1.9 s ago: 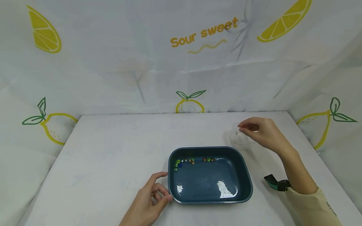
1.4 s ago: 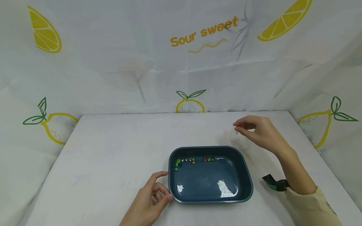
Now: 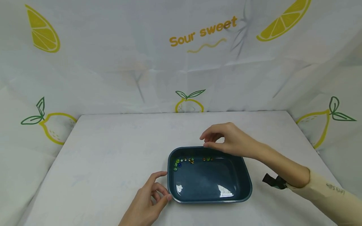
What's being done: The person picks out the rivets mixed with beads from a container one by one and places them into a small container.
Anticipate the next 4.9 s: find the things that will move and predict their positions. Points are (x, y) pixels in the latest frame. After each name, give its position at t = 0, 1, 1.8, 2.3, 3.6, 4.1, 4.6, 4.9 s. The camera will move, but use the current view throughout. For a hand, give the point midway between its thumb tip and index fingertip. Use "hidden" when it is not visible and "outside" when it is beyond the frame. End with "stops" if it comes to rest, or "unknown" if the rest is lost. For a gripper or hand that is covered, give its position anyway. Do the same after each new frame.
small gold metal rivet: (192, 163) (192, 163) (192, 163) (193, 163) (195, 170) stops
right hand: (208, 145) (197, 163) (197, 167) (198, 167) (199, 173) stops

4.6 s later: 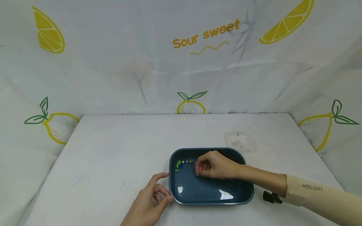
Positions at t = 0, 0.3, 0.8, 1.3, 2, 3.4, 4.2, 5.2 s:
small gold metal rivet: (197, 173) (197, 171) (200, 163) (206, 155) (216, 147) (242, 127) (242, 130) (239, 136)
right hand: (201, 174) (202, 172) (205, 165) (212, 158) (223, 149) (249, 129) (248, 133) (245, 139)

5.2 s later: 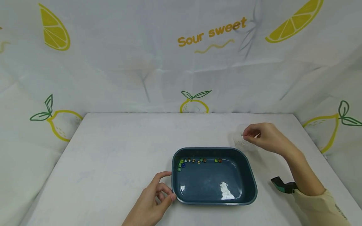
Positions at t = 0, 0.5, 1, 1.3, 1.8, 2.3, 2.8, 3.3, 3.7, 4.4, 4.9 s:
right hand: (249, 140) (248, 141) (248, 140) (248, 139) (248, 136) (241, 136) (230, 141) (221, 145) (212, 150) (205, 162) (204, 166)

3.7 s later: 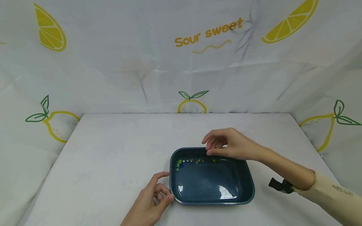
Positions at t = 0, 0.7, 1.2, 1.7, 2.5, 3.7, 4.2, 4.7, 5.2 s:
small gold metal rivet: (197, 163) (197, 163) (197, 163) (197, 163) (200, 169) (203, 161) (206, 155) (215, 147) (230, 136)
right hand: (210, 150) (203, 161) (201, 165) (202, 168) (205, 172) (210, 163) (212, 157) (221, 149) (237, 138)

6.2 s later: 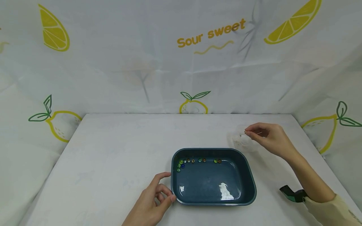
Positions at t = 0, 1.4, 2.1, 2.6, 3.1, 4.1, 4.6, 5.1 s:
right hand: (252, 135) (250, 135) (250, 134) (245, 134) (233, 138) (209, 154) (201, 159) (197, 165)

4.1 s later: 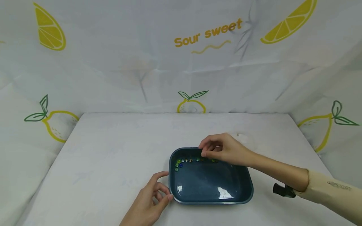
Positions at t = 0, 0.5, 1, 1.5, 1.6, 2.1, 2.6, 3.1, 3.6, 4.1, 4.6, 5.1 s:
small gold metal rivet: (191, 161) (191, 161) (191, 161) (191, 161) (191, 161) (191, 161) (191, 162) (192, 168) (194, 169) (196, 164) (199, 156) (205, 148)
left hand: (177, 184) (176, 185) (175, 186) (172, 187) (172, 187) (169, 188) (169, 190) (171, 190) (174, 190) stops
right hand: (206, 153) (199, 159) (195, 164) (194, 164) (195, 164) (194, 164) (197, 166) (198, 170) (199, 170) (201, 166) (204, 159) (211, 151)

